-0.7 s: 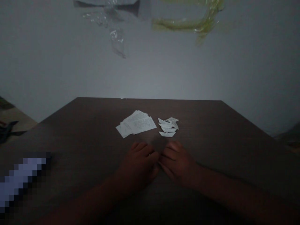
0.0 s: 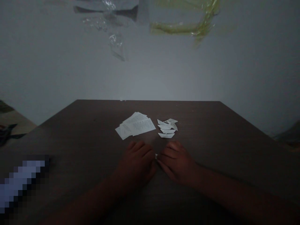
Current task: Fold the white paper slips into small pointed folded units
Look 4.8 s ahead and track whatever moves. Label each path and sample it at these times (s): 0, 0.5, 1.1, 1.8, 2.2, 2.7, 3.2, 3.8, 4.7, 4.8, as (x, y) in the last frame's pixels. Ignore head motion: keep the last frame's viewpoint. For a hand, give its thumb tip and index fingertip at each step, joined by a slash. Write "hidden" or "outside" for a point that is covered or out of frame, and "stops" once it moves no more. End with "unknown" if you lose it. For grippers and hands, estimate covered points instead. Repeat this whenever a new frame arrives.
white printed paper slip: (157, 156) (153, 155) (158, 157) (157, 150) (155, 147) (154, 147) (156, 146) (157, 152) (155, 149) (155, 147)
left hand: (148, 160)/(152, 162) (142, 154)/(144, 157) (147, 158)/(152, 163) (152, 160)/(154, 159) (148, 156)/(149, 156) (147, 157)/(150, 159) (148, 152)/(150, 154) (151, 155)/(153, 158) (147, 156)/(150, 160) (148, 158)/(150, 162)
right hand: (158, 159)/(159, 164) (162, 156)/(159, 158) (164, 156)/(158, 157) (164, 155)/(160, 155) (166, 151)/(161, 152) (162, 155)/(157, 154) (165, 147)/(161, 146) (161, 155)/(160, 158) (165, 150)/(158, 151) (164, 153)/(157, 153)

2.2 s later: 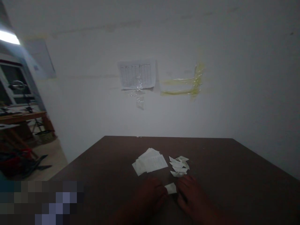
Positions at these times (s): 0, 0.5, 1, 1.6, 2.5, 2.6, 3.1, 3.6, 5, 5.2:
left hand: (163, 199)/(165, 199) (163, 201)/(165, 203) (163, 193)/(165, 196) (166, 196)/(169, 201) (163, 198)/(166, 204) (163, 200)/(166, 206) (163, 203)/(170, 206) (160, 198)/(165, 203) (163, 196)/(170, 195) (163, 196)/(168, 195)
right hand: (182, 195)/(176, 195) (178, 200)/(173, 197) (181, 190)/(176, 187) (177, 199)/(176, 201) (181, 192)/(174, 192) (180, 195)/(172, 194) (178, 201)/(168, 195) (178, 207)/(167, 200) (177, 211)/(165, 203) (177, 211)/(165, 202)

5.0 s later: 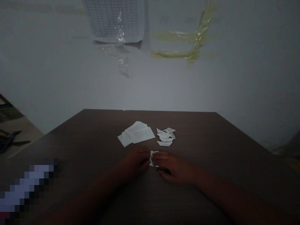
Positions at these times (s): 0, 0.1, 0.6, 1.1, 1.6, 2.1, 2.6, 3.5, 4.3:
left hand: (147, 162)/(153, 161) (148, 162)/(152, 161) (145, 162)/(152, 162) (145, 163)/(149, 166) (146, 164)/(151, 167) (145, 164)/(149, 169) (145, 164)/(151, 165) (144, 164)/(152, 163) (147, 162)/(153, 160)
right hand: (159, 172)/(149, 167) (159, 172)/(149, 167) (159, 169)/(151, 167) (159, 168)/(150, 166) (158, 168)/(149, 166) (159, 168)/(150, 164) (160, 169)/(151, 166) (161, 169)/(150, 167) (158, 163)/(153, 164)

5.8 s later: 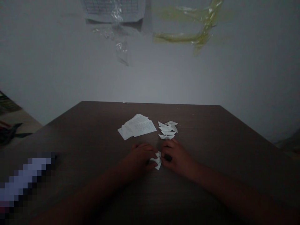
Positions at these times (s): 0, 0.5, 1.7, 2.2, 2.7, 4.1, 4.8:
white printed paper slip: (157, 161) (157, 160) (157, 160) (154, 161) (158, 160) (153, 153) (153, 153)
left hand: (152, 165)/(158, 161) (151, 164)/(158, 162) (150, 167)/(157, 160) (146, 163)/(153, 162) (154, 162)/(156, 163) (150, 162)/(151, 155) (149, 161)/(151, 155)
right hand: (162, 158)/(162, 159) (161, 164)/(162, 164) (165, 152)/(168, 152) (161, 163)/(159, 162) (162, 163)/(156, 162) (160, 162)/(156, 161) (159, 165)/(156, 163)

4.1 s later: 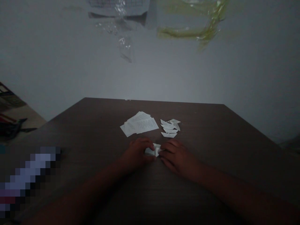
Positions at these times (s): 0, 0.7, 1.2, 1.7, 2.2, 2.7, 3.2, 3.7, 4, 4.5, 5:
left hand: (151, 159)/(153, 152) (151, 158)/(153, 152) (152, 157)/(157, 151) (153, 158)/(157, 151) (147, 162)/(157, 154) (143, 155)/(153, 156) (151, 155)/(150, 157) (151, 155)/(153, 155) (150, 154)/(153, 152) (150, 158)/(153, 154) (150, 157)/(154, 156)
right hand: (162, 159)/(158, 158) (161, 162)/(158, 160) (160, 165)/(156, 160) (165, 158)/(165, 157) (164, 163)/(157, 162) (166, 163)/(158, 165) (166, 168)/(159, 170) (166, 166)/(157, 168) (165, 166)/(157, 168) (165, 167)/(157, 168) (165, 167)/(155, 167)

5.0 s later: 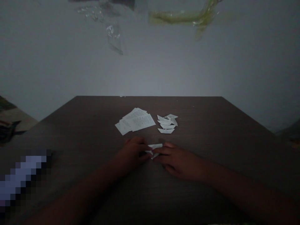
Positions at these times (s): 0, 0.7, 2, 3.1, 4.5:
white printed paper slip: (154, 150) (154, 151) (154, 157) (154, 156) (155, 153)
left hand: (148, 155)/(152, 153) (148, 156)/(153, 154) (146, 163)/(152, 162) (148, 163)/(151, 162) (152, 160)/(155, 153)
right hand: (163, 164)/(152, 165) (164, 163)/(152, 164) (161, 155)/(159, 156) (160, 155)/(159, 157) (160, 169)/(157, 163)

